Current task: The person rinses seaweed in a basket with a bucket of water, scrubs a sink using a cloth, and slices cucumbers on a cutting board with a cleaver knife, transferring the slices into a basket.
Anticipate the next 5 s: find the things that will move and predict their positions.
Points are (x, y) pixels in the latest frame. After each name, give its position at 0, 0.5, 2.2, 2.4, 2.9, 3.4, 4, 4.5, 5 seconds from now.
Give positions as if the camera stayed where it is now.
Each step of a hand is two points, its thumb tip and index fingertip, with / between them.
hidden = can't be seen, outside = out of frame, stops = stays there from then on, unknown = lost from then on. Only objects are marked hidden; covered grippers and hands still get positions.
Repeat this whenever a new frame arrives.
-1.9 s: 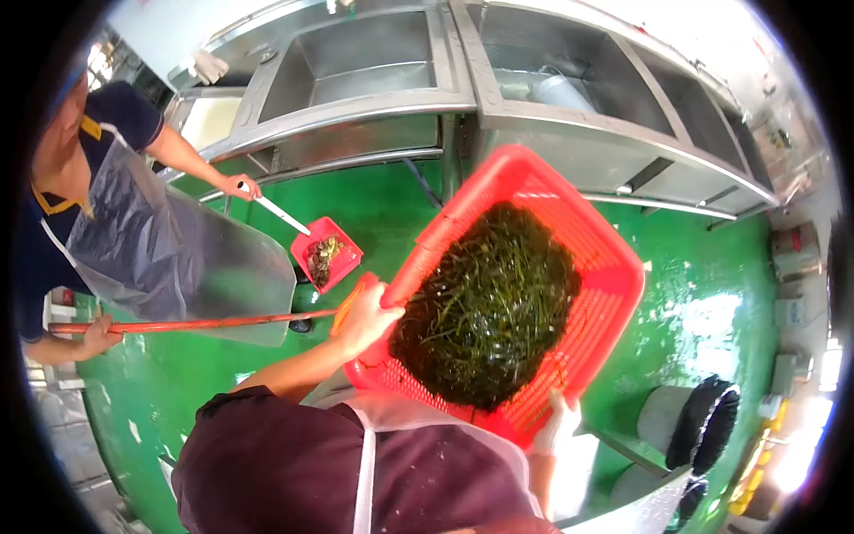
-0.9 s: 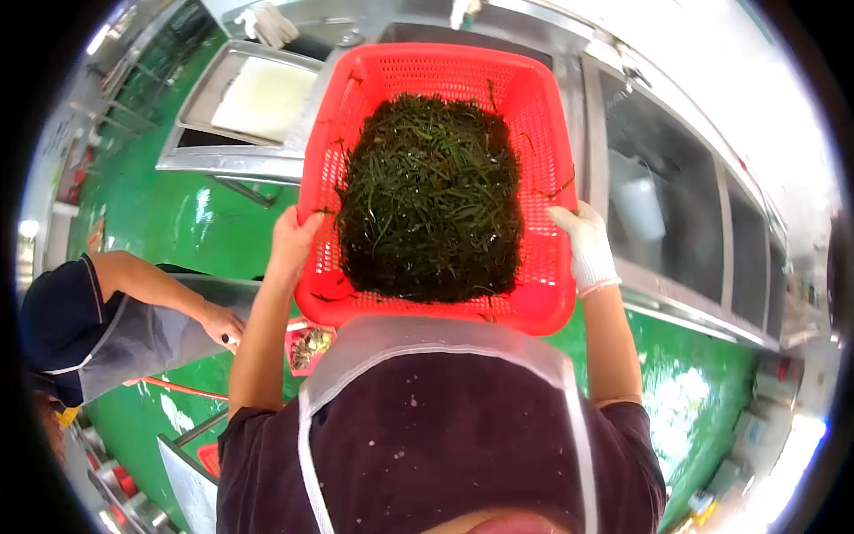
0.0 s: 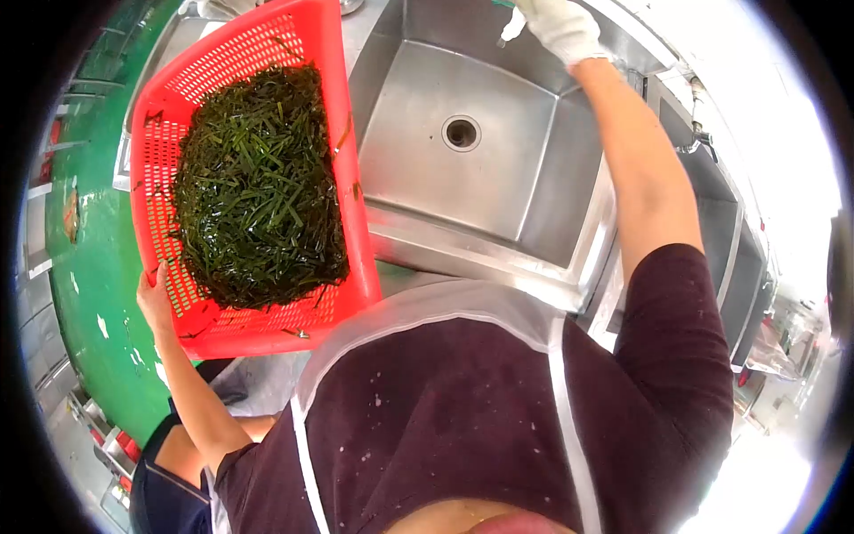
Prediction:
red basket of seaweed: (254, 184) (261, 189) (295, 207) (298, 205) (280, 202) (271, 228) (279, 235) (278, 240) (257, 239)
round metal drain stopper: (350, 5) (350, 5) (350, 5) (350, 5) (350, 5) (361, 41) (465, 173) (458, 124) (459, 205)
white plastic tap: (518, 17) (513, 135) stops
left hand: (161, 260)/(156, 266) (172, 260)/(165, 266) (205, 251)/(197, 255) (207, 250)/(197, 255) (205, 271)/(197, 275) (216, 302)/(208, 308) (197, 288)/(188, 289) (191, 284)/(181, 284) (186, 283)/(175, 283)
right hand: outside/(525, 2) (509, 45)/(486, 47) (464, 167)/(472, 159) (440, 230)/(436, 235) (543, 222)/(544, 221) (365, 77)/(369, 54) (454, 145)/(449, 144) (459, 107)/(458, 105) (451, 213)/(458, 195)

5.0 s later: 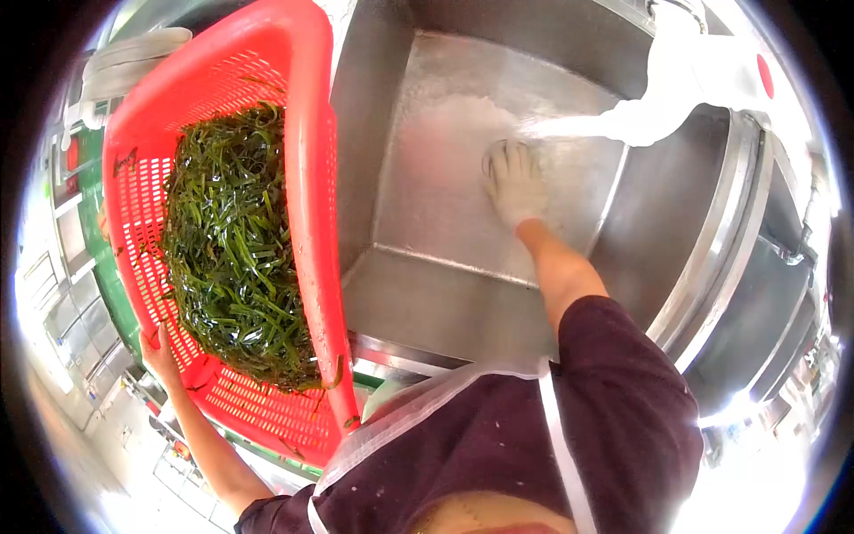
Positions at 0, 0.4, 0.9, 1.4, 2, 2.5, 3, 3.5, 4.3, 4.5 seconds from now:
red basket of seaweed: (233, 240) (257, 250) (263, 276) (282, 286) (282, 281) (279, 298) (282, 278) (276, 264) (289, 279) (288, 272)
round metal drain stopper: (499, 160) (497, 176) hidden hidden hidden hidden hidden (502, 206) stops
left hand: (159, 323)/(150, 321) (159, 322)/(151, 322) (182, 347)/(172, 341) (191, 381)/(195, 378) (194, 384)/(187, 373) (198, 392)/(180, 378) (182, 385)/(182, 368) (195, 376)/(177, 364) (187, 373)/(172, 363) (188, 369)/(172, 357)
right hand: (489, 179)/(498, 152) (490, 165)/(504, 138) (320, 414)/(319, 362) (303, 345)/(337, 283) (237, 390)/(196, 353) (136, 351)/(126, 329) (457, 445)/(454, 399) (654, 501)/(697, 452) (346, 446)/(351, 425) (338, 520)/(313, 497)

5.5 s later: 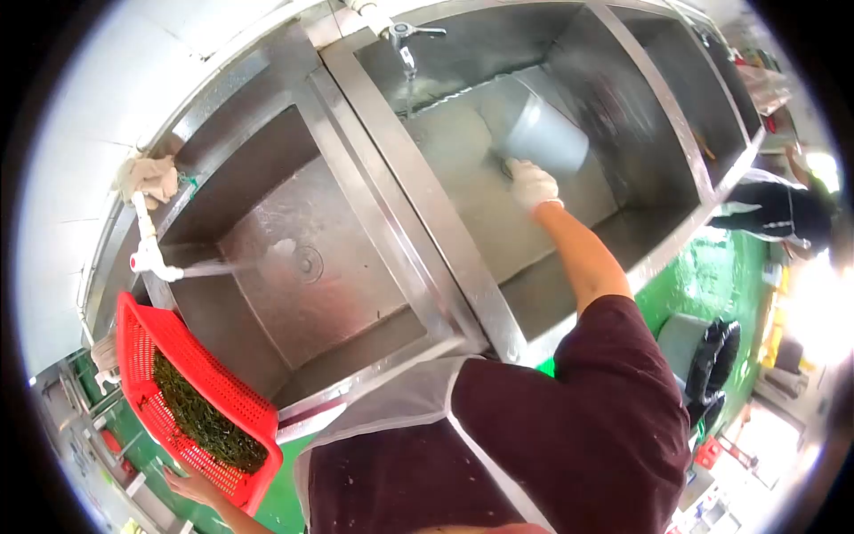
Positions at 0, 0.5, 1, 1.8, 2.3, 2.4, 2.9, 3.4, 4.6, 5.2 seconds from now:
red basket of seaweed: (200, 407) (200, 407) (200, 407) (200, 407) (200, 407) (200, 407) (200, 407) (200, 407) (219, 426) (274, 443)
white plastic bucket: (538, 131) (543, 133) (561, 140) (537, 218) (422, 332) (333, 401) outside outside (171, 516) outside
left hand: (176, 459)/(161, 466) (256, 156)/(265, 114) (441, 56)/(429, 59) (480, 136)/(447, 134) (347, 275)/(363, 251) (282, 348)/(285, 315) (228, 525)/(218, 506) (212, 503)/(211, 491) (284, 459)/(288, 449) (276, 474)/(258, 449)
right hand: (514, 177)/(515, 164) (509, 154)/(507, 151) (548, 195)/(551, 192) (575, 257)/(579, 231) (547, 429)/(488, 444) (479, 468)/(390, 509) outside outside (140, 484)/(123, 474) outside

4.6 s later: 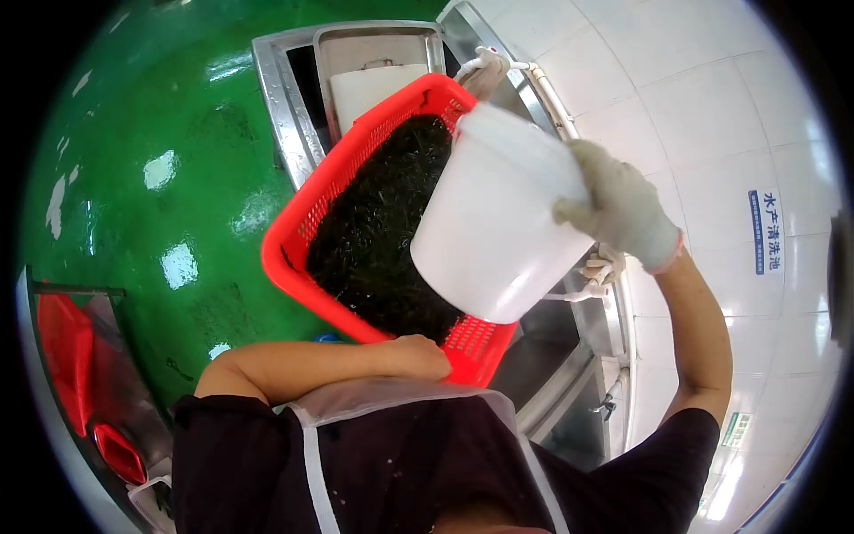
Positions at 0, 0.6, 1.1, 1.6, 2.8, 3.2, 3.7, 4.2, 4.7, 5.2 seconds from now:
red basket of seaweed: (387, 234) (406, 337) (418, 291) (378, 216) (405, 223) (412, 265) (393, 328) (390, 331) (351, 326) (360, 456)
white plastic bucket: (504, 214) (440, 244) (356, 152) (410, 58) (563, 393) stops
left hand: (427, 379)/(425, 376) (433, 382)/(445, 352) (450, 356)/(451, 315) (408, 321)/(438, 286) (373, 147)/(364, 128) (349, 171)/(334, 163) (415, 176)/(424, 157) (440, 186)/(449, 187) (439, 209)/(448, 215) (453, 393)/(458, 389)
right hand: (562, 205)/(567, 153) (647, 341)/(640, 324) (624, 341)/(609, 299) (646, 377)/(612, 348) (418, 451)/(412, 436) (406, 379)/(409, 370) (419, 474)/(426, 461) (357, 470)/(365, 465) (249, 416)/(259, 424) (270, 466)/(269, 472)

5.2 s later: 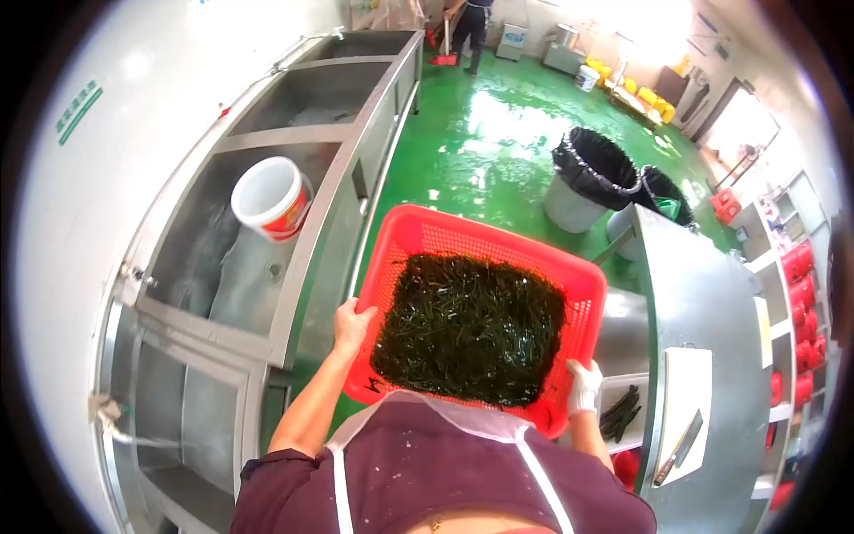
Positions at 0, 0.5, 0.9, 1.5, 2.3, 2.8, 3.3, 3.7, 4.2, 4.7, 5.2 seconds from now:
red basket of seaweed: (471, 324) (519, 268) (508, 204) (512, 154) (498, 116) (509, 98) (500, 83) (495, 73) (487, 68) (473, 64) (472, 58)
left hand: (355, 317)/(349, 313) (445, 200)/(441, 197) (445, 140)/(439, 141) (452, 102)/(450, 101) (455, 74)/(453, 74) (467, 62)/(463, 63) (470, 46)/(467, 48) (465, 45)/(462, 47) (466, 38)/(463, 40) (454, 39)/(451, 41) (452, 35)/(446, 37)
right hand: (548, 374)/(553, 368) (597, 285)/(603, 283) (585, 207)/(589, 207) (566, 130)/(569, 132) (544, 84)/(546, 88) (541, 69)/(544, 70) (537, 61)/(539, 62) (525, 48)/(526, 51) (519, 43)/(520, 46) (504, 39)/(504, 41) (499, 37)/(499, 38)

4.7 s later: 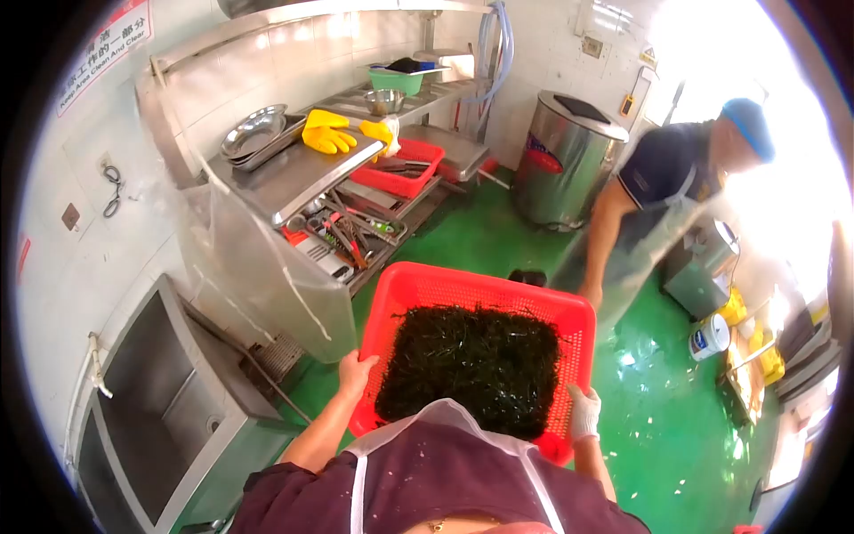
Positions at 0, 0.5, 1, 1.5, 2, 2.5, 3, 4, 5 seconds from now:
red basket of seaweed: (471, 367) (499, 296) (509, 234) (506, 196) (506, 166) (491, 154) (450, 145) stops
small steel bowl: (384, 101) (384, 101) (384, 101) (384, 101) (384, 101) (384, 101) (384, 101) (270, 92) (339, 78)
left hand: (375, 356)/(370, 352) (430, 269)/(414, 269) (456, 205)/(441, 208) (457, 176)/(446, 179) (468, 140)/(461, 141) (450, 131)/(447, 132) (425, 94)/(422, 87) (280, 102)/(272, 98) (381, 86)/(383, 92)
right hand: (573, 387)/(573, 384) (585, 316)/(585, 317) (582, 240)/(582, 244) (566, 194)/(567, 200) (556, 165)/(556, 169) (526, 144)/(526, 148) (483, 154)/(481, 159) (480, 148)/(483, 152) (474, 95)/(473, 89)

